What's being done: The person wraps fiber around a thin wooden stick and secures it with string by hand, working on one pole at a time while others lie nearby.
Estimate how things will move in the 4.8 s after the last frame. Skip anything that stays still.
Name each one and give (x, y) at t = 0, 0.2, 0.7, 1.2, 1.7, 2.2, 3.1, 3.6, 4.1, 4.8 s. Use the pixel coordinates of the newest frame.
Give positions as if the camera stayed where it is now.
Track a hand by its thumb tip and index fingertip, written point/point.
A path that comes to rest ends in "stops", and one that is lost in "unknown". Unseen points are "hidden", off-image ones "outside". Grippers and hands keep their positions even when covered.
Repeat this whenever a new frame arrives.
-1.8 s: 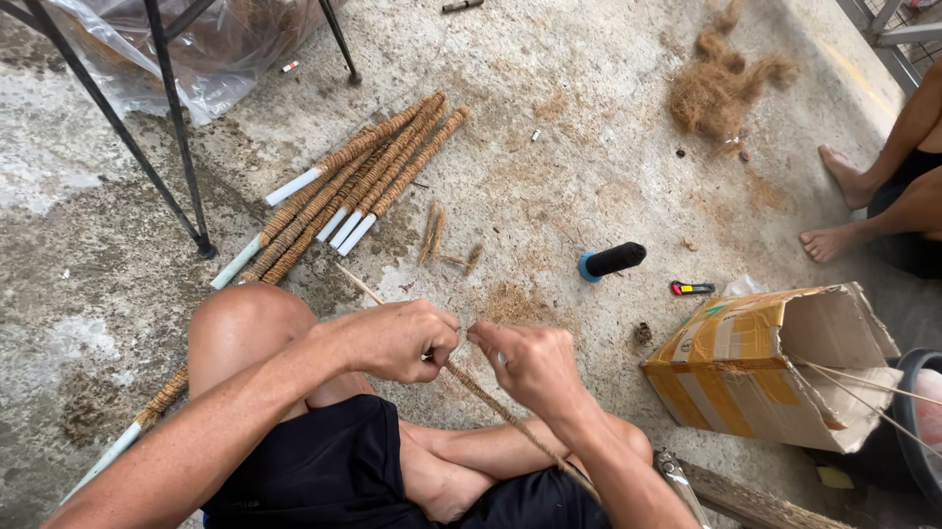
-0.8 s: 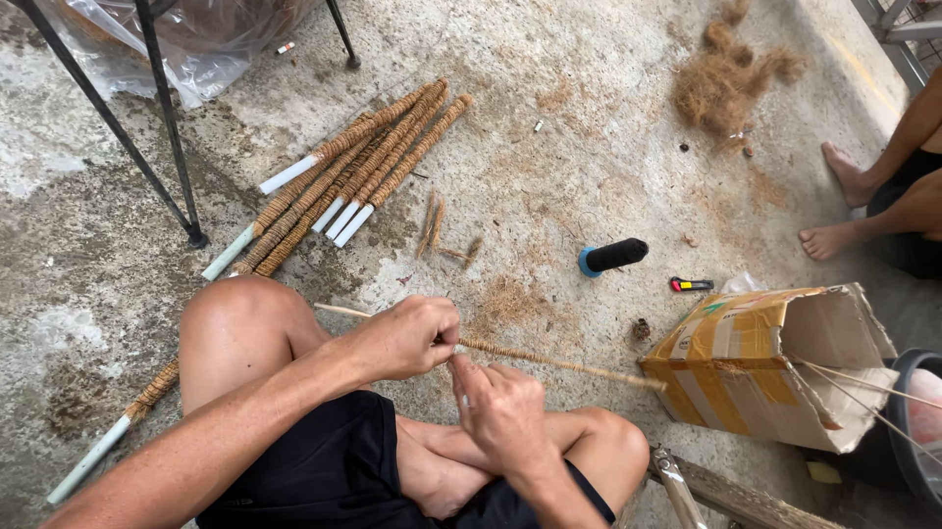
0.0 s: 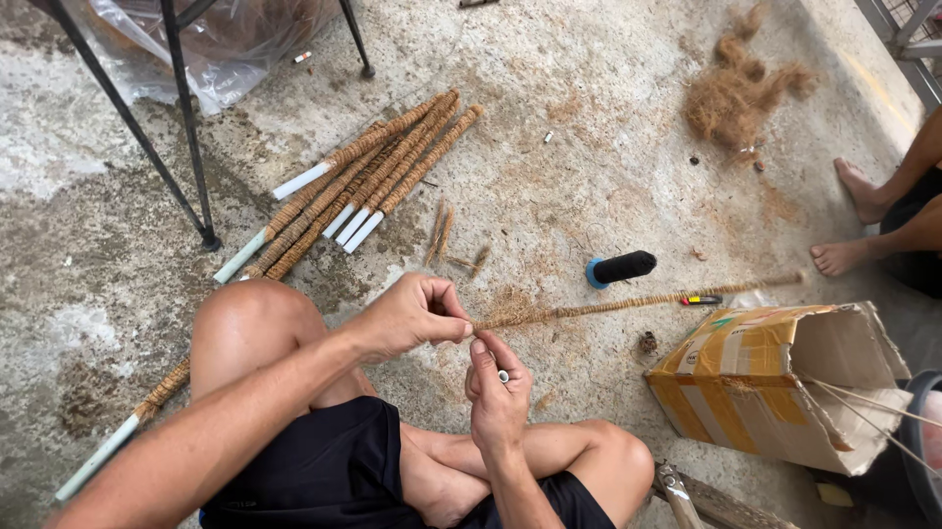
thin fiber-wrapped wooden stick: (574, 312) (563, 321) (584, 298) (566, 290) (537, 307) (536, 314) (568, 312) (552, 392) (466, 424) (574, 288)
small tube thread bobbin: (503, 376) (520, 382) (538, 375) (536, 379) (518, 388) (517, 394) (496, 433) (487, 398) (478, 367) (517, 370)
left hand: (469, 328)/(459, 326) (481, 338)/(471, 336) (492, 358)/(492, 339) (480, 337)/(494, 356) (464, 363)/(475, 366) (473, 369)/(470, 376) (473, 361)/(464, 359) (469, 394)/(478, 381) (412, 375)/(405, 374) (478, 335)/(469, 336)
right hand: (480, 346)/(476, 329) (496, 351)/(491, 333) (512, 342)/(503, 337) (499, 357)/(494, 367) (481, 369)/(473, 370) (482, 373)/(474, 365) (466, 405)/(492, 432) (486, 420)/(498, 414) (443, 373)/(477, 384) (493, 339)/(480, 330)

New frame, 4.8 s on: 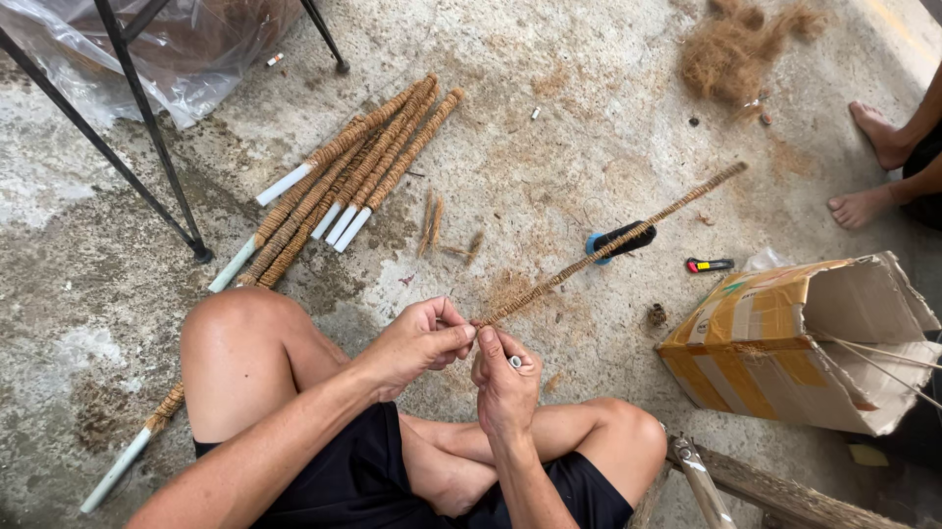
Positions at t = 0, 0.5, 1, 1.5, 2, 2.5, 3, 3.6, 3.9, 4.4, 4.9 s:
thin fiber-wrapped wooden stick: (567, 272) (550, 288) (550, 289) (548, 278) (553, 284) (528, 242) (517, 236) (492, 347) (470, 347) (468, 384) (510, 225)
small tube thread bobbin: (515, 361) (535, 371) (530, 379) (521, 395) (512, 411) (525, 437) (526, 450) (564, 364) (591, 302) (558, 279) (472, 407)
left hand: (471, 329)/(463, 331) (465, 348)/(477, 346) (473, 366)/(476, 365) (464, 349)/(468, 346) (462, 340)/(464, 327) (444, 313)/(446, 303) (437, 292)/(439, 279) (435, 320)/(455, 325) (411, 310)/(423, 320) (391, 317)/(403, 320) (409, 270)/(414, 256)
right hand: (489, 332)/(475, 324) (502, 344)/(492, 340) (494, 355)/(484, 348) (512, 371)/(509, 394) (486, 397)/(496, 422) (504, 423)/(510, 445) (497, 421)/(501, 400) (551, 353)/(538, 331) (556, 266)/(558, 258) (522, 264)/(517, 258) (444, 384)/(442, 370)

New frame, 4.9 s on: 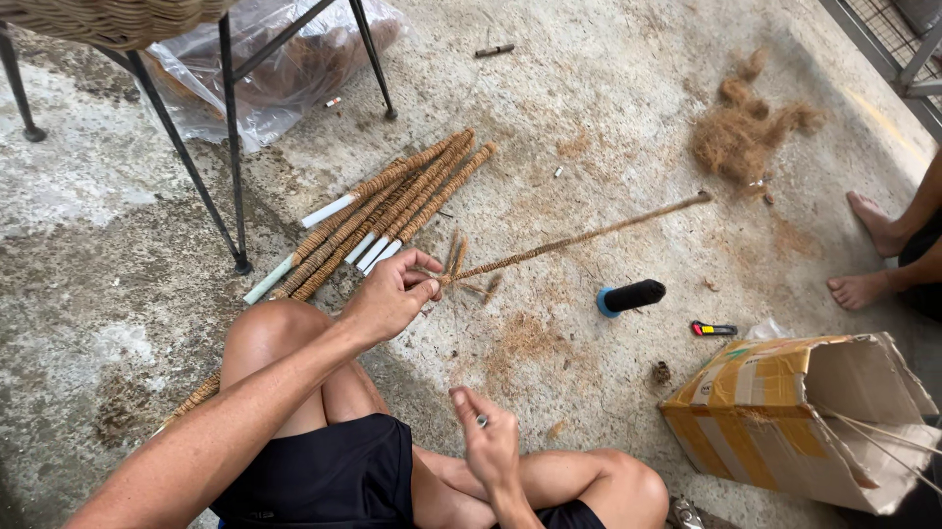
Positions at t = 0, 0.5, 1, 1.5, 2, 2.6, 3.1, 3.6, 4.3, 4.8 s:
thin fiber-wrapped wooden stick: (530, 253) (485, 303) (481, 376) (537, 241) (488, 339) (563, 363) (523, 280) (485, 356) (549, 290) (479, 329)
small tube thread bobbin: (481, 420) (524, 340) (568, 258) (476, 398) hidden hidden (461, 414) (468, 406) (477, 395) (482, 380)
left hand: (435, 285)/(440, 273) (433, 290)/(452, 292) (410, 309)/(411, 314) (430, 270)/(434, 266) (430, 296)/(439, 309) (425, 304)/(432, 303) (429, 294)/(435, 291) (432, 317)/(439, 327) (437, 303)/(438, 298) (421, 308)/(437, 315)
right hand: (457, 395)/(455, 383) (492, 360)/(481, 337) (538, 247)/(542, 245) (451, 370)/(441, 366) (503, 300)/(508, 293) (486, 298)/(474, 304) (436, 388)/(431, 385) (498, 301)/(505, 298) (452, 368)/(435, 372) (467, 352)/(473, 352)

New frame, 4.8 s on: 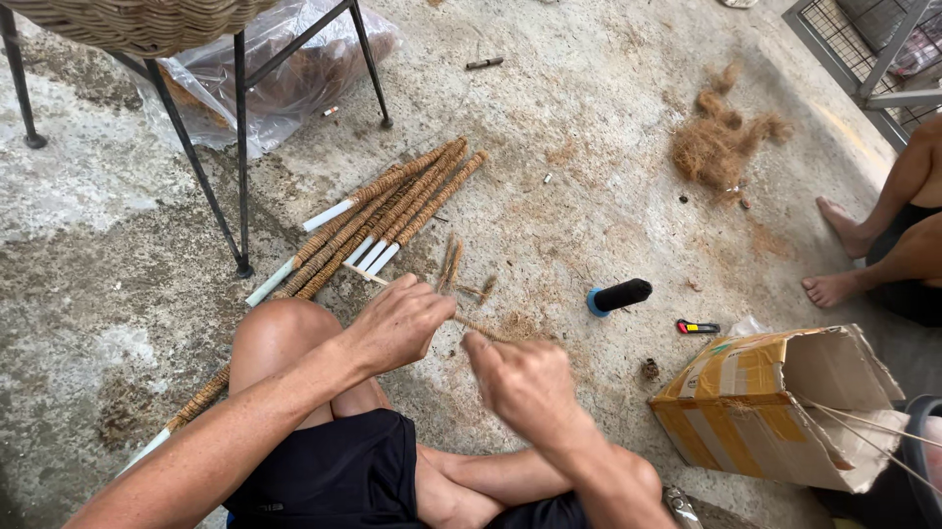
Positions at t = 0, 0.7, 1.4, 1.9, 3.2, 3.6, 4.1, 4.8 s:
thin fiber-wrapped wooden stick: (478, 329) (559, 296) (463, 328) (479, 381) (540, 302) (506, 330) (486, 397) (545, 280)
small tube thread bobbin: (480, 379) (487, 359) (488, 346) (489, 335) (470, 394) (478, 367) (487, 336) (482, 364)
left hand: (422, 309)/(437, 316) (436, 309)/(437, 307) (424, 319)/(436, 329) (421, 339)/(418, 339) (455, 322)/(452, 320) (439, 324)/(447, 328) (423, 341)/(421, 338) (456, 320)/(457, 315)
right hand: (469, 348)/(475, 349) (460, 342)/(448, 351) (473, 340)/(484, 351) (456, 334)/(455, 333) (454, 368)/(456, 358) (469, 357)/(474, 361) (453, 333)/(454, 329) (463, 340)/(450, 342)

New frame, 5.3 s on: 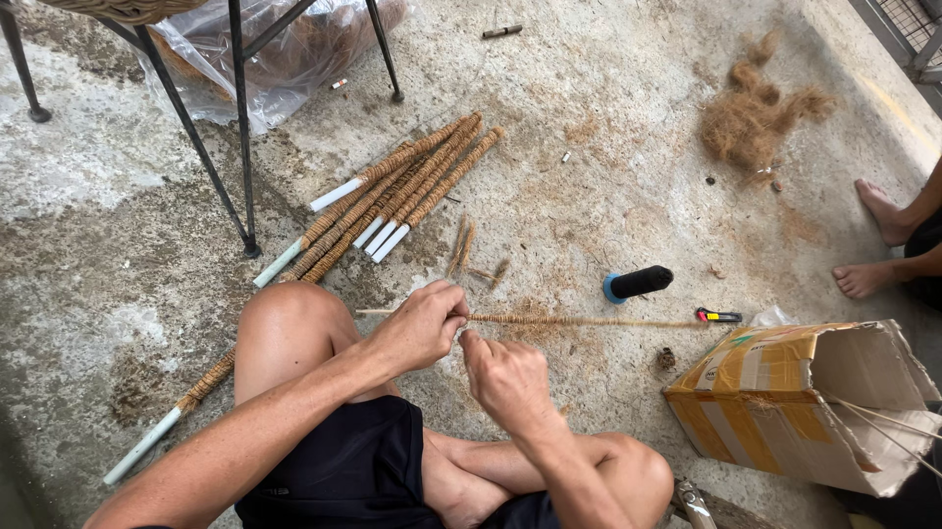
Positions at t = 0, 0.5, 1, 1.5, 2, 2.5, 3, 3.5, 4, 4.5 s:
thin fiber-wrapped wooden stick: (530, 319) (478, 397) (566, 274) (578, 291) (587, 278) (567, 281) (560, 289) (560, 292) (573, 283) (571, 285)
small tube thread bobbin: (486, 347) (481, 342) (500, 342) (531, 356) (533, 361) (530, 369) (523, 379) (514, 384) (517, 397) hidden
left hand: (460, 321)/(459, 322) (420, 341)/(419, 337) (466, 308)/(463, 308) (484, 333)/(488, 330) (472, 325)/(484, 327) (472, 344)/(478, 350) (474, 356)/(485, 365) (480, 364)/(480, 375) (488, 366)/(492, 377) (487, 358)/(489, 353)
right hand: (471, 340)/(473, 344) (452, 341)/(451, 337) (477, 318)/(472, 302) (506, 328)/(496, 324) (504, 339)/(493, 331) (501, 348)/(490, 344) (495, 355)/(485, 349) (487, 360)/(477, 352) (492, 380)/(491, 353) (520, 375)/(516, 391)

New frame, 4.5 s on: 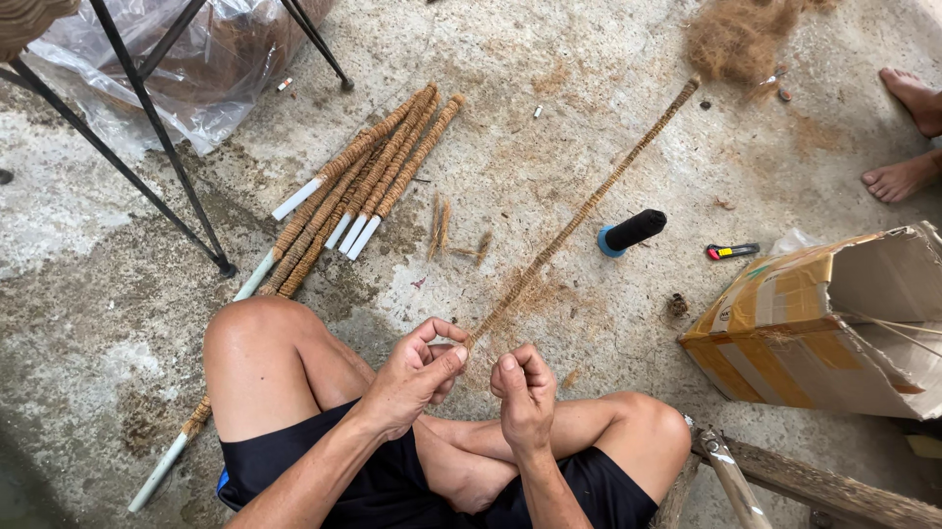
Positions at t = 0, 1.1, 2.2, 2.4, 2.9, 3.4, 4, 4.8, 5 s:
thin fiber-wrapped wooden stick: (542, 257) (480, 207) (474, 387) (541, 364) (495, 251) (471, 341) (539, 259) (453, 341) (457, 361)
small tube thread bobbin: hidden (533, 414) (558, 276) (520, 325) (472, 435) (510, 312) (481, 316) (482, 278) (487, 237)
left hand: (464, 350)/(468, 343) (426, 289)/(425, 287) (397, 346)/(381, 354) (384, 334)/(377, 340) (420, 292)/(418, 290) (411, 303)/(433, 314) (400, 271)/(410, 264) (401, 292)/(399, 313) (368, 300)/(367, 302)
right hand: (505, 361)/(505, 377) (501, 406)/(512, 409) (519, 272)/(516, 267) (491, 329)/(484, 329) (443, 408)/(444, 389) (488, 280)/(492, 282) (450, 310)/(443, 313) (457, 247)/(459, 247) (453, 229)/(454, 223)

